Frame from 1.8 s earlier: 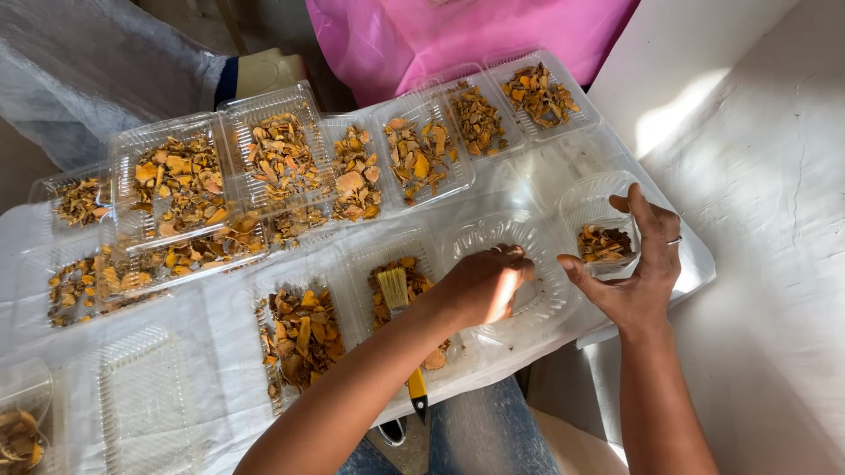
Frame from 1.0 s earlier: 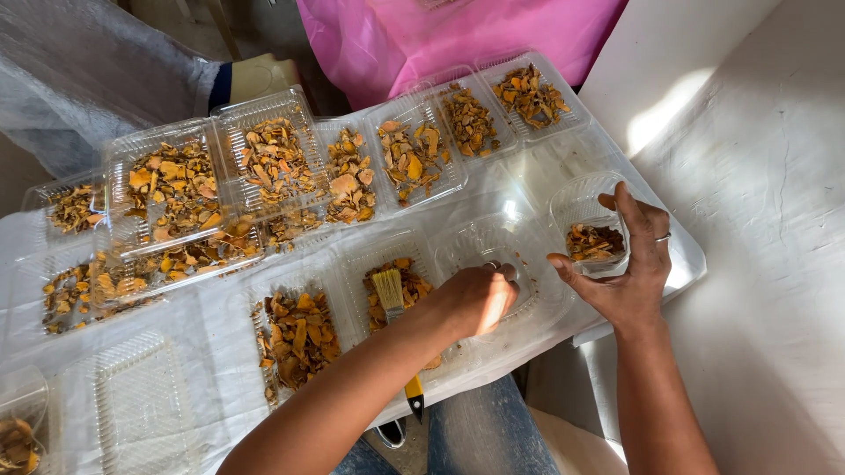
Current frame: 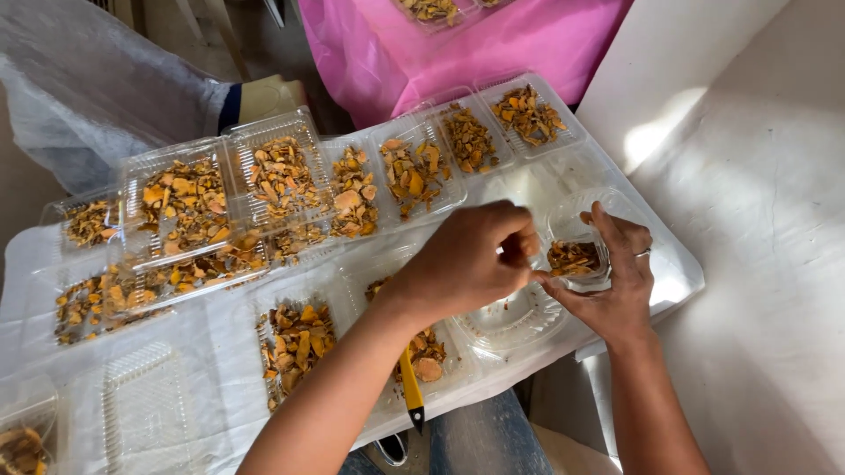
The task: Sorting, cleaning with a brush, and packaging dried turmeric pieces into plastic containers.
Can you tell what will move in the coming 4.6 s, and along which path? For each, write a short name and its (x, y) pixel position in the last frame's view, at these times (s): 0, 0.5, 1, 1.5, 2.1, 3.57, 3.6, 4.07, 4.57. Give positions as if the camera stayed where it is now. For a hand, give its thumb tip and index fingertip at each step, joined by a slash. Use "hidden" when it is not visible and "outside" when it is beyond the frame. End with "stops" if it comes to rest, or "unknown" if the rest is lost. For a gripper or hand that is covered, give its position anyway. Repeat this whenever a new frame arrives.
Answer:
clear zip bag of turmeric: (577, 249) (577, 251) (591, 249) (540, 292) (499, 316) (430, 374) (424, 385) (419, 385) (417, 424)
left hand: (520, 267)/(528, 259) (553, 233)/(567, 215) (570, 302)/(569, 254) (518, 299)/(533, 284) (489, 354)/(482, 289) (417, 371)/(413, 312) (407, 374)/(406, 301) (418, 349)/(415, 342) (407, 389)/(407, 392)
right hand: (539, 270)/(598, 209) (537, 277)/(603, 204) (548, 264)/(617, 207) (514, 279)/(556, 220) (537, 303)/(515, 298) (472, 332)/(462, 307) (465, 341)/(460, 304) (448, 328)/(440, 321) (446, 373)/(439, 356)

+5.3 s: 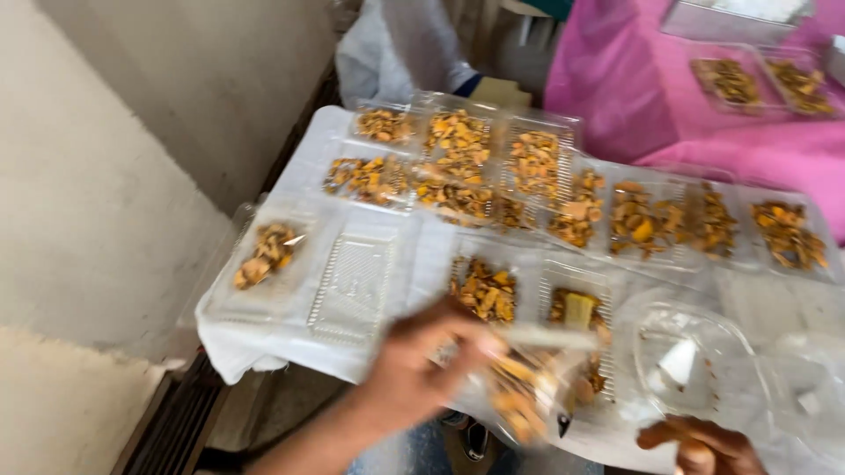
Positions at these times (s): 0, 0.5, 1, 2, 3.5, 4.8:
clear zip bag of turmeric: (531, 383) (230, 274) (292, 248) (248, 296) stops
yellow-handled brush: (572, 359) (572, 359) (572, 359) (550, 368) (556, 361) (487, 349)
large oval turmeric slice: hidden hidden hidden (576, 390) (604, 346) (696, 377)
left hand: (480, 344)/(485, 340) (211, 238)/(209, 239) (302, 234)/(288, 210) (549, 406)/(563, 391) (546, 386)/(553, 370) (482, 366)/(484, 344)

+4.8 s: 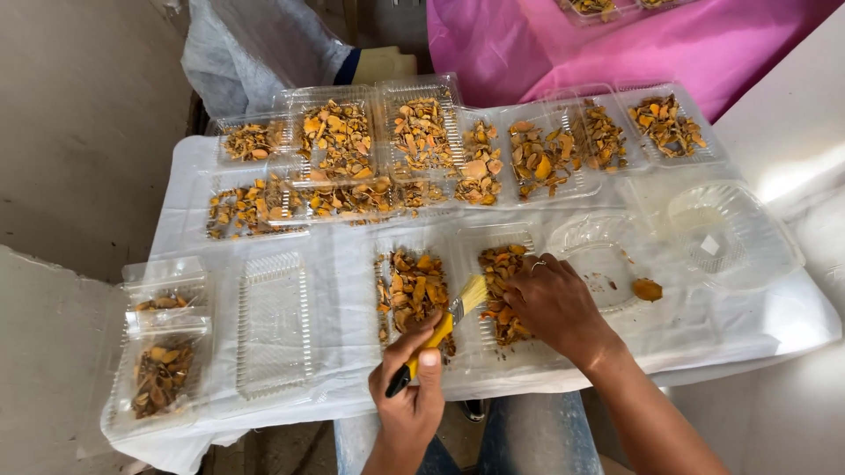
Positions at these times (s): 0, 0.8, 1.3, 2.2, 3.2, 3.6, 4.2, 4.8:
yellow-handled brush: (437, 334) (437, 336) (471, 350) (427, 334) (508, 349) (472, 335) (451, 349) (471, 342)
narrow turmeric piece: hidden (506, 299) (519, 275) (619, 250) stops
flat orange turmeric slice: hidden hidden hidden hidden (555, 282) (654, 278) (597, 285) (597, 285)
left hand: (435, 355)/(432, 330) (430, 354)/(429, 332) (460, 378)/(465, 358) (427, 363)/(420, 337) (509, 377)/(496, 382) (472, 361)/(472, 339) (446, 375)/(441, 353) (462, 364)/(463, 343)
right hand: (510, 291)/(512, 288) (513, 295)/(512, 295) (526, 291)/(522, 284) (505, 305)/(508, 295) (558, 300)/(556, 278) (661, 297)/(663, 289) (522, 300)/(519, 292) (543, 315)/(536, 295)

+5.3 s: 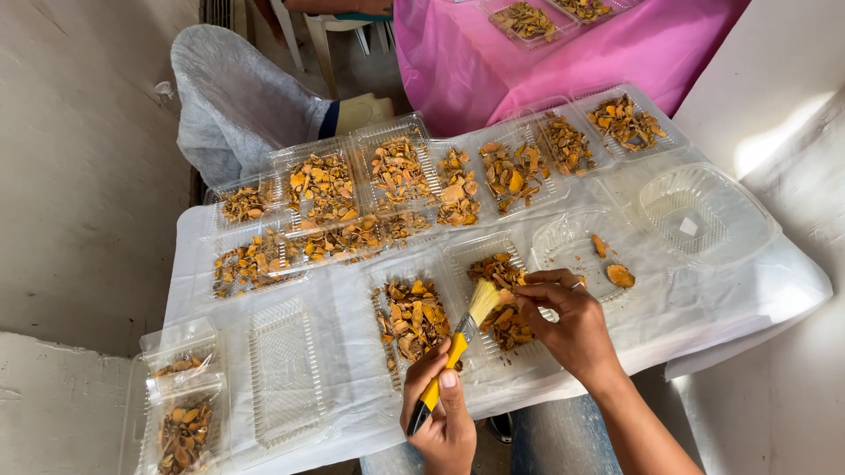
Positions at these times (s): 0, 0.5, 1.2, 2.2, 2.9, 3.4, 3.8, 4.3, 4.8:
yellow-handled brush: (453, 352) (468, 349) (448, 358) (484, 350) (460, 352) (438, 360) (451, 364) (478, 359) (494, 379)
orange turmeric chip: (507, 296) (506, 286) (617, 275) hidden hidden hidden hidden hidden hidden
small turmeric chip: hidden hidden hidden (522, 286) (579, 268) hidden hidden hidden hidden
bright orange turmeric slice: hidden hidden hidden hidden hidden hidden (509, 307) (517, 297) (536, 283)
left hand: (450, 379)/(447, 358) (471, 379)/(467, 360) (444, 385)/(442, 364) (479, 384)/(475, 363) (463, 376)/(458, 358) (436, 386)/(432, 366) (450, 387)/(448, 368) (478, 386)/(474, 367) (494, 400)/(494, 383)
right hand: (522, 303)/(515, 288) (517, 299)/(511, 289) (614, 287)/(613, 267) (523, 293)/(522, 294) (585, 278)/(582, 276) (513, 316)/(499, 317) (520, 316)/(515, 305) (520, 305)/(519, 299) (563, 292)/(558, 291)

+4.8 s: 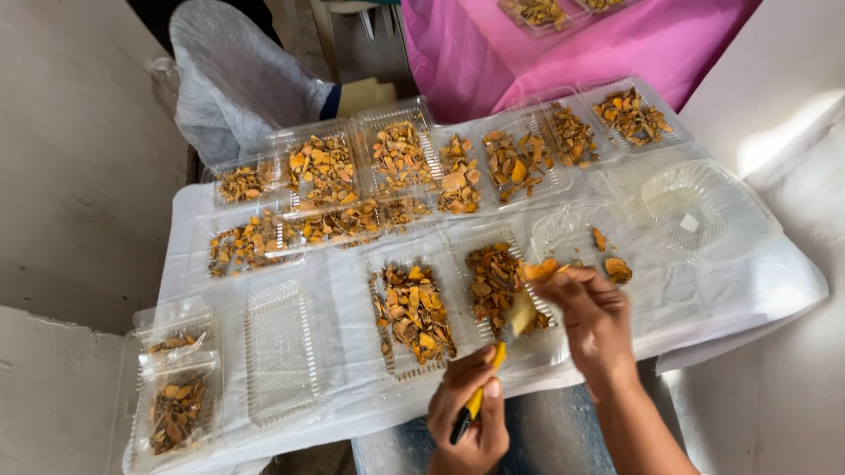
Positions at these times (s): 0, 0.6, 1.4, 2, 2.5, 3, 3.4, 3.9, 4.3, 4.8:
yellow-handled brush: (494, 363) (432, 352) (472, 342) (422, 343) (429, 342) (465, 338) (477, 335) (442, 340) (434, 346) (443, 343)
yellow-orange turmeric sliver: hidden hidden (522, 278) (552, 266) (576, 256) stops
round turmeric slice: hidden hidden hidden hidden hidden (525, 287) (525, 283) (573, 282) (610, 281) (610, 281)
left hand: (493, 384)/(494, 367) (430, 378)/(426, 359) (467, 373)/(464, 352) (418, 371)/(411, 353) (422, 368)/(418, 350) (465, 364)/(463, 345) (469, 366)/(468, 352) (437, 368)/(434, 349) (429, 373)/(425, 354) (438, 369)/(434, 351)
right hand: (567, 280)/(562, 279) (538, 279)/(535, 267) (526, 297)/(521, 288) (535, 283)/(518, 270) (496, 303)/(488, 282) (534, 298)/(530, 274) (533, 304)/(532, 275) (546, 285)/(539, 257) (491, 299)/(482, 282) (515, 296)/(509, 284)

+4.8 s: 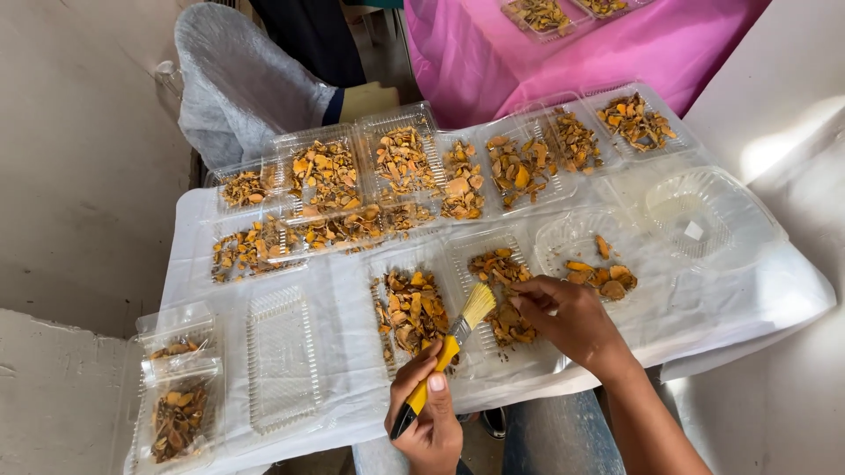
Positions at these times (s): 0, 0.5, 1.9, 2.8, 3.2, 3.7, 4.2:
yellow-handled brush: (445, 354) (478, 360) (445, 356) (438, 351) (424, 355) (463, 357) (461, 348)
brownish turmeric chip: (511, 289) (523, 303) hidden hidden hidden hidden hidden
dried turmeric slice: hidden hidden (508, 316) (561, 294) (585, 283) (585, 283) hidden
left hand: (440, 380)/(436, 361) (470, 388)/(467, 369) (438, 384)/(435, 365) (435, 375)/(429, 357) (419, 380)/(415, 366) (460, 385)/(459, 368) (461, 370)/(460, 355)
right hand: (517, 305)/(511, 293) (527, 311)/(514, 303) (512, 319)/(512, 310) (569, 290)/(561, 272) (493, 310)/(489, 304) (518, 309)/(513, 302) (539, 308)/(535, 296)

